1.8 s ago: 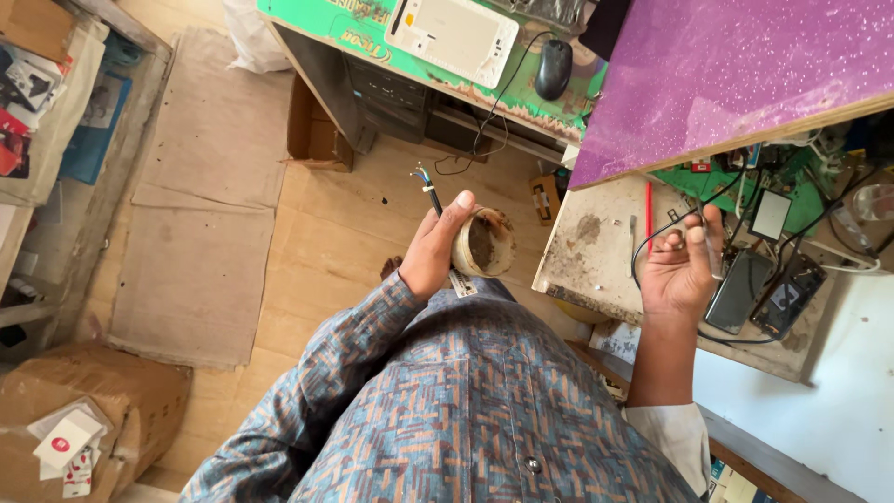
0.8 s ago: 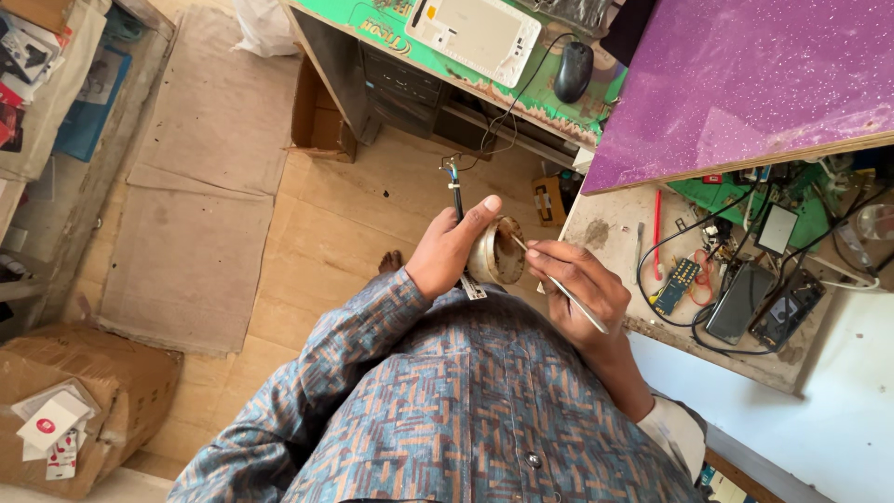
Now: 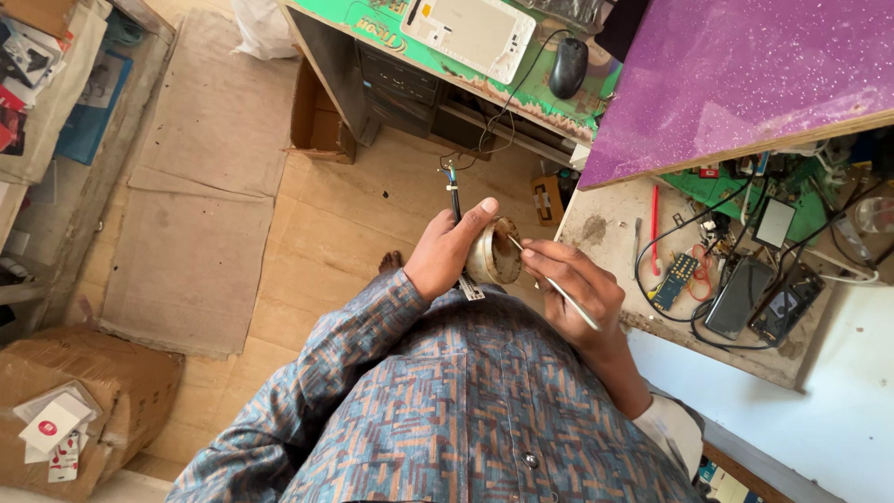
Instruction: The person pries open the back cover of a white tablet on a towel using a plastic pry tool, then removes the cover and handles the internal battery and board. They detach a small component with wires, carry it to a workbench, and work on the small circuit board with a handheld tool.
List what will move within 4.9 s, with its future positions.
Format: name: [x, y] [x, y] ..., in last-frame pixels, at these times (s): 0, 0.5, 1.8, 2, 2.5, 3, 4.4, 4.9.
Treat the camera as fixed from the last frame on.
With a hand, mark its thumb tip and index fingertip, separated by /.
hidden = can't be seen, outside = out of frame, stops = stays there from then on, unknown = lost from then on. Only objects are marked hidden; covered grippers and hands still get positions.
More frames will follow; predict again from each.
round tub of flux paste: [494, 251] [493, 260] [507, 267] [508, 266] [506, 264] [506, 263] [521, 269] [536, 273]
metal tweezers: [556, 285] [555, 293] [561, 295] [564, 292] [570, 289] [564, 293] [570, 298] [590, 284]
left hand: [488, 204]/[476, 247] [486, 206]/[470, 248] [492, 214]/[489, 255] [493, 213]/[490, 255] [488, 212]/[488, 244] [486, 210]/[495, 233] [497, 215]/[515, 241] [503, 221]/[517, 243]
right hand: [530, 262]/[526, 251] [526, 270]/[523, 259] [534, 268]/[534, 260] [535, 268]/[536, 257] [544, 263]/[544, 256] [545, 267]/[540, 257] [545, 268]/[546, 260] [556, 289]/[568, 264]

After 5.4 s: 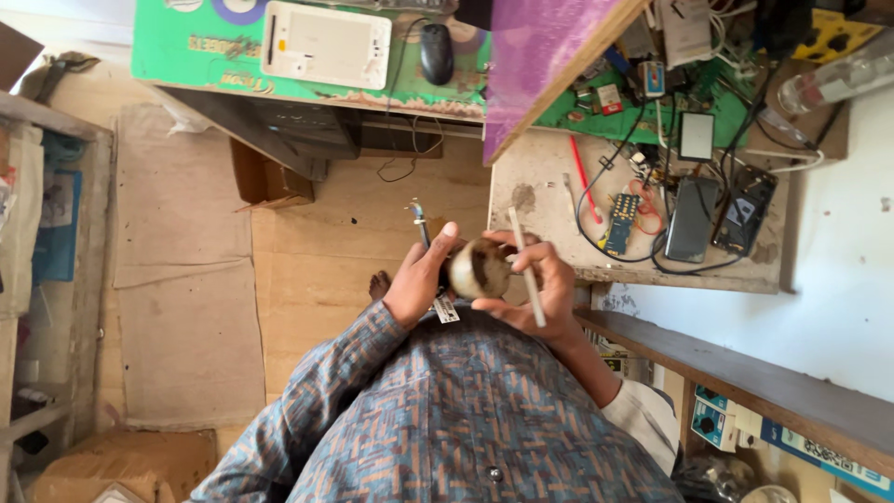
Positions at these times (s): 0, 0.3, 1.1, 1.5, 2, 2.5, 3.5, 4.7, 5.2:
small circuit board with black cable: [444, 307] [439, 308] [476, 298] [495, 261] [488, 266] [462, 264] [452, 250] [476, 273] [481, 277]
round tub of flux paste: [481, 270] [621, 199] [699, 127] stops
metal tweezers: [527, 267] [642, 228] [667, 218] [585, 251] hidden hidden [415, 307] [589, 304] [586, 309]
left hand: [445, 231]/[466, 254] [440, 232]/[466, 268] [466, 239]/[482, 257] [480, 238]/[492, 245] [474, 273]/[485, 255] [455, 272]/[455, 257] [450, 270]/[452, 238] [493, 285]/[488, 256] [497, 288]/[492, 259]
right hand: [482, 303]/[519, 262] [591, 210]/[641, 203] [639, 183]/[667, 185] [560, 253]/[573, 244] [771, 417]/[696, 413] [697, 423]/[637, 438] [533, 316]/[499, 347] [560, 292]/[562, 283] [548, 295]/[553, 288]

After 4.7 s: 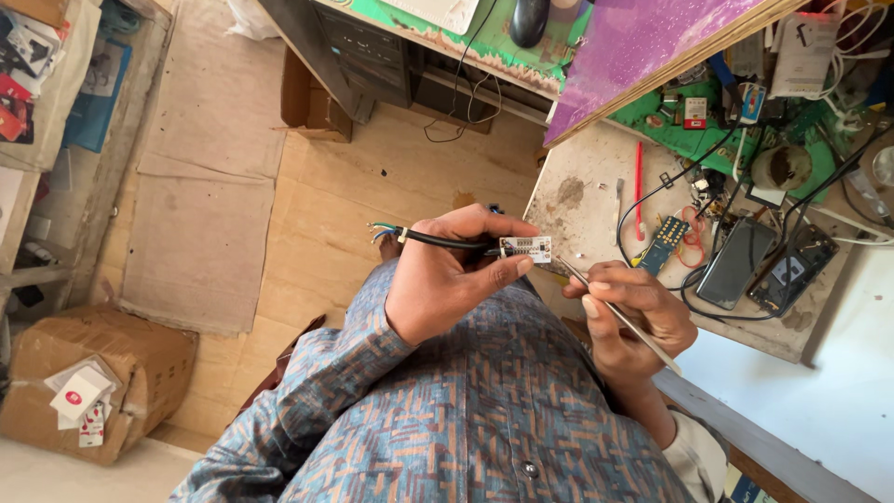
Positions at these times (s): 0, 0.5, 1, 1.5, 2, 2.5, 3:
small circuit board with black cable: [514, 249] [518, 254] [521, 255] [521, 257] [524, 257] stops
metal tweezers: [619, 314] [615, 318] [603, 332] [607, 337] [608, 333] [630, 316] [629, 314]
left hand: [529, 266]/[532, 235] [532, 269]/[535, 239] [536, 271]/[540, 242] [534, 271]/[539, 244] [538, 273]/[543, 245] [543, 272]/[547, 244] [546, 275]/[549, 247]
right hand: [592, 294]/[597, 286] [578, 293]/[587, 288] [570, 300]/[570, 300] [576, 302]/[576, 306] [575, 299]/[580, 297] [596, 295]/[604, 287] [589, 290]/[599, 283]

